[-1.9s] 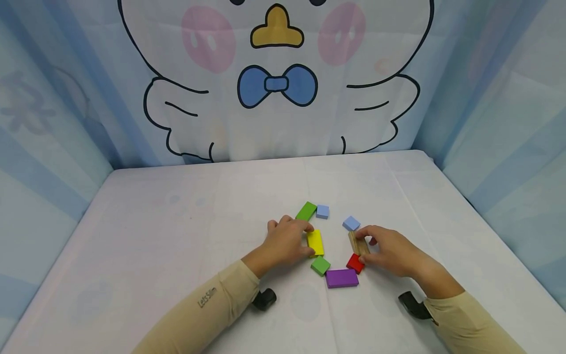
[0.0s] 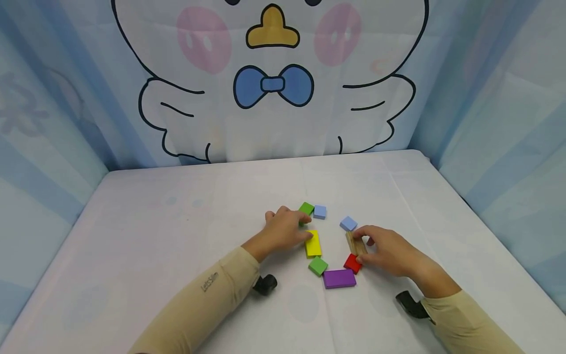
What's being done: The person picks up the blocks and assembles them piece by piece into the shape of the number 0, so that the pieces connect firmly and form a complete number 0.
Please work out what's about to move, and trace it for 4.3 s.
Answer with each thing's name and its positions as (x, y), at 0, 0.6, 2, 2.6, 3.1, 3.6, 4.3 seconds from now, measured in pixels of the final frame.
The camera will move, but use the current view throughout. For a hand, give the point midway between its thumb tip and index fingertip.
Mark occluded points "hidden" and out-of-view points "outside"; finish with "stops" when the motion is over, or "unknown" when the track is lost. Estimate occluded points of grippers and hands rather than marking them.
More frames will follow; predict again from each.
light blue square block: (320, 211) (320, 211) (321, 212) (322, 212) (322, 212) (317, 215) (311, 220)
long green rectangular block: (305, 209) (305, 205) (311, 197) stops
left hand: (313, 229) (311, 221) (322, 211) (327, 210) (328, 209) (323, 212) (317, 217)

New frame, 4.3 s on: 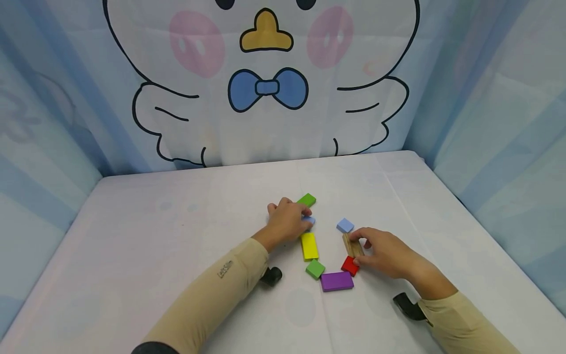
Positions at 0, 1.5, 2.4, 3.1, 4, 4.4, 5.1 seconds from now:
long green rectangular block: (305, 202) (305, 202) (305, 202) (306, 202) (305, 202) (309, 204) (322, 211)
left hand: (313, 219) (312, 223) (314, 218) (308, 207) (305, 204) (306, 205) (320, 210)

